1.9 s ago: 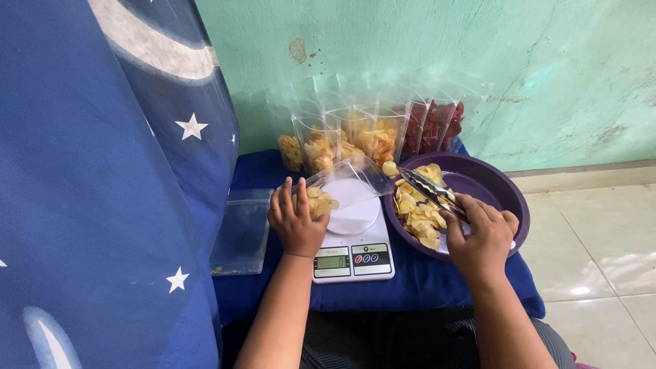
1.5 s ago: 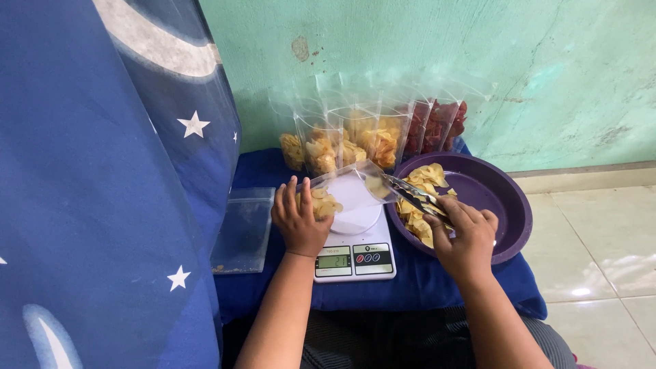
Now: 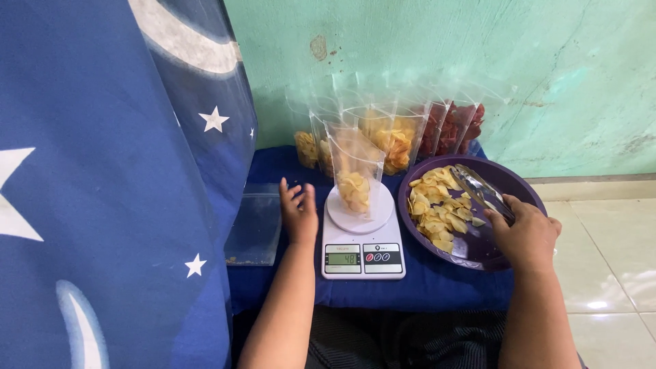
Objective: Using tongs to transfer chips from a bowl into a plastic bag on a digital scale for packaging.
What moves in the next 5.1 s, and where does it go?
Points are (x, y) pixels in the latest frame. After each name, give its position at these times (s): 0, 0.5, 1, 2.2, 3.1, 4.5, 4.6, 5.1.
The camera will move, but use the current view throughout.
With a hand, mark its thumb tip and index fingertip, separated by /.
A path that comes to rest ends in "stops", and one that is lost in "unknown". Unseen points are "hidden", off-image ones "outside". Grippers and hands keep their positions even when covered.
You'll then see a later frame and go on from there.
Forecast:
metal tongs: (487, 195) (490, 194) (494, 194) (494, 209) (485, 206) (490, 211) (488, 210) (480, 210)
clear zip bag partly filled with chips: (357, 178) (357, 178) (357, 178) (355, 176) (343, 189) (325, 181) (327, 181) (340, 189)
left hand: (311, 189)/(283, 181) (301, 194)/(296, 189) (302, 194)/(298, 190) (381, 208)/(333, 166) (315, 203)/(307, 171) (324, 203)/(291, 176) (326, 204)/(294, 175) (322, 202)/(300, 175)
right hand: (487, 212)/(508, 200) (489, 212)/(509, 200) (492, 212)/(514, 200) (488, 212)/(494, 194) (480, 215)/(491, 198) (487, 218)/(496, 200) (487, 217)/(495, 199) (480, 222)/(484, 206)

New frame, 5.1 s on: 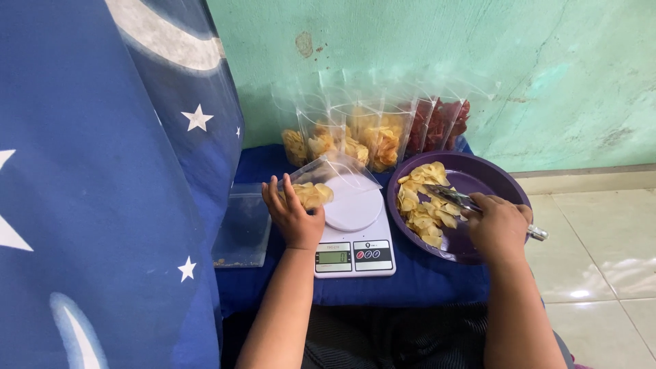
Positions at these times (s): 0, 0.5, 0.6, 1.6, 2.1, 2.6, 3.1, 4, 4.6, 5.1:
metal tongs: (466, 203) (426, 203) (422, 203) (493, 226) (493, 227) (493, 216) (461, 181) (455, 173) (422, 181) (437, 174)
clear zip bag partly filled with chips: (328, 187) (337, 189) (336, 188) (322, 169) (330, 172) (330, 172) (330, 172) (330, 171) (333, 181) (306, 175)
round yellow chip: hidden hidden hidden hidden hidden hidden (415, 164) (414, 153) (380, 158) (307, 178)
left hand: (310, 200)/(286, 174) (314, 203)/(297, 173) (313, 204)/(297, 174) (347, 204)/(303, 169) (304, 189)/(278, 176) (305, 190)/(280, 177) (307, 191)/(283, 177) (351, 200)/(302, 167) (318, 200)/(296, 173) (318, 198)/(274, 177)
right hand: (467, 215)/(471, 199) (420, 217)/(431, 198) (416, 218)/(426, 198) (496, 240)/(496, 216) (495, 246)/(496, 218) (495, 230)/(497, 213) (458, 191)/(462, 177) (462, 190)/(468, 173) (421, 200)/(431, 181) (430, 195)/(442, 172)

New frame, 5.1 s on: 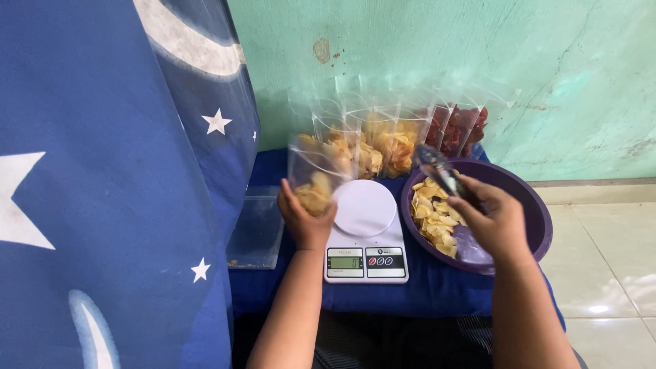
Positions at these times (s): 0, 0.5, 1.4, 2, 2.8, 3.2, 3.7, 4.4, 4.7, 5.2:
metal tongs: (451, 182) (507, 183) (492, 211) (499, 218) (487, 212) (486, 207) (445, 189) (437, 187) (502, 213) (488, 230)
clear zip bag partly filled with chips: (319, 179) (343, 172) (346, 175) (346, 175) (346, 175) (345, 171) (342, 187) (321, 180) (303, 180) (307, 179)
left hand: (330, 202)/(287, 180) (374, 204)/(317, 170) (289, 187)/(299, 183) (299, 190)/(306, 186) (344, 202)/(310, 173) (365, 201)/(320, 164) (321, 201)/(306, 173) (328, 200)/(290, 177) (323, 198)/(279, 181) (326, 200)/(280, 179)
right hand: (443, 203)/(456, 181) (506, 202)/(525, 183) (499, 229)/(509, 211) (503, 231)/(514, 219) (497, 225)/(501, 213) (497, 220)/(500, 205) (453, 209)/(456, 189) (434, 207)/(443, 183) (514, 235)/(519, 212) (498, 245)/(505, 247)

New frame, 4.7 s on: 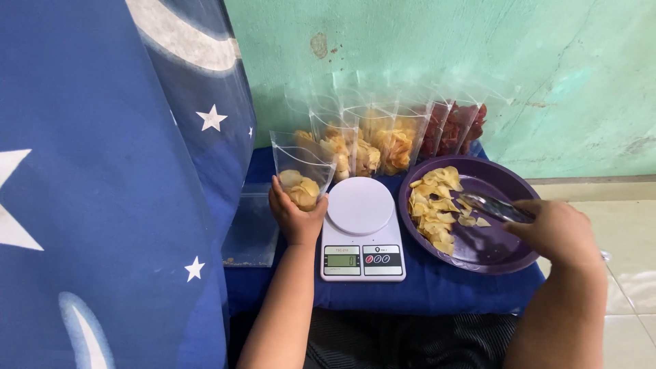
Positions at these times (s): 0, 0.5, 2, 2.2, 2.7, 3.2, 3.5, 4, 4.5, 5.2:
metal tongs: (502, 211) (488, 228) (500, 214) (503, 220) (495, 213) (471, 220) (469, 210) (493, 230) (485, 219) (501, 227)
clear zip bag partly filled with chips: (301, 177) (305, 176) (306, 177) (307, 177) (307, 178) (306, 178) (309, 177) (309, 177) (315, 177) (315, 175)
right hand: (515, 233)/(520, 209) (498, 244)/(505, 245) (503, 232)/(505, 207) (510, 239)/(508, 213) (500, 230)/(509, 216) (480, 235)/(488, 238) (479, 224)/(483, 215) (501, 250)/(494, 220) (490, 236)/(490, 215) (515, 240)/(523, 237)

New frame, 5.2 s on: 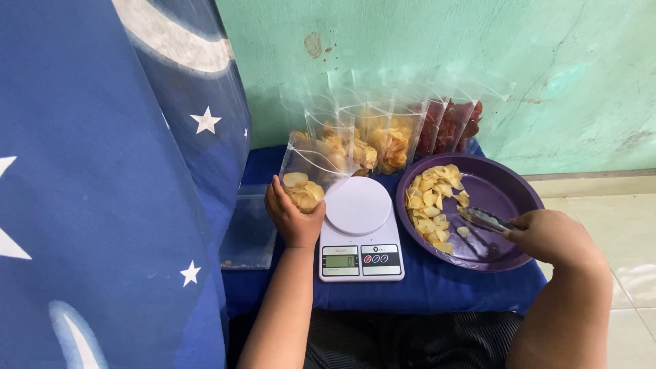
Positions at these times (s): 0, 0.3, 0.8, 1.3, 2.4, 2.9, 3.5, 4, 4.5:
metal tongs: (497, 223) (476, 231) (471, 216) (469, 187) (434, 187) (477, 195) (485, 215) (483, 218) (491, 208)
clear zip bag partly filled with chips: (310, 175) (309, 176) (313, 177) (338, 183) (348, 182) (297, 176) (301, 176) (309, 175) (313, 176)
yellow chip: hidden hidden hidden (426, 166) (348, 182) hidden hidden hidden hidden
left hand: (318, 201)/(277, 178) (317, 200)/(278, 178) (320, 200)/(280, 177) (327, 205)/(300, 176) (336, 209)/(313, 175) (324, 196)/(274, 181) (319, 198)/(273, 179) (319, 199)/(276, 180) (321, 200)/(280, 178)
right hand: (511, 236)/(519, 233) (491, 238)/(498, 242) (491, 225)/(493, 226) (486, 204)/(487, 191) (442, 204)/(446, 181) (476, 210)/(496, 197) (490, 233)/(496, 213) (489, 237)/(497, 221) (500, 224)/(507, 210)

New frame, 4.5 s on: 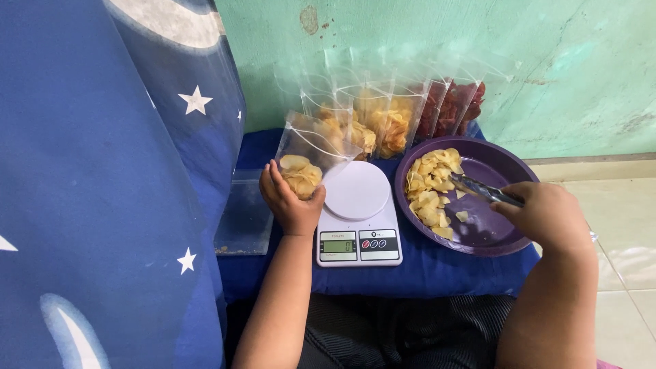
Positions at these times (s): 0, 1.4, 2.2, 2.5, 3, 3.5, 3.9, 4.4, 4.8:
metal tongs: (492, 194) (472, 192) (445, 183) (440, 179) (488, 205) (478, 212) (478, 203) (473, 169) (452, 178)
clear zip bag partly filled with chips: (310, 160) (337, 170) (344, 172) (341, 172) (303, 160) (313, 162) (320, 163) (344, 172) (345, 172)
yellow chip: hidden hidden (389, 153) (360, 175) hidden hidden hidden hidden hidden
large yellow chip: hidden hidden hidden hidden hidden hidden hidden (420, 143) (397, 149)
left hand: (318, 185)/(275, 162) (332, 192)/(298, 160) (336, 193)/(306, 162) (337, 191)/(302, 161) (320, 185)/(271, 165) (321, 187)/(278, 163) (324, 189)/(284, 161) (334, 196)/(307, 162) (335, 195)/(307, 162)
right hand: (501, 210)/(508, 195) (479, 209)/(485, 190) (454, 205)/(463, 183) (449, 205)/(459, 178) (498, 229)/(503, 201) (489, 228)/(499, 222) (492, 218)/(499, 203) (484, 193)/(493, 170) (464, 201)/(472, 178)

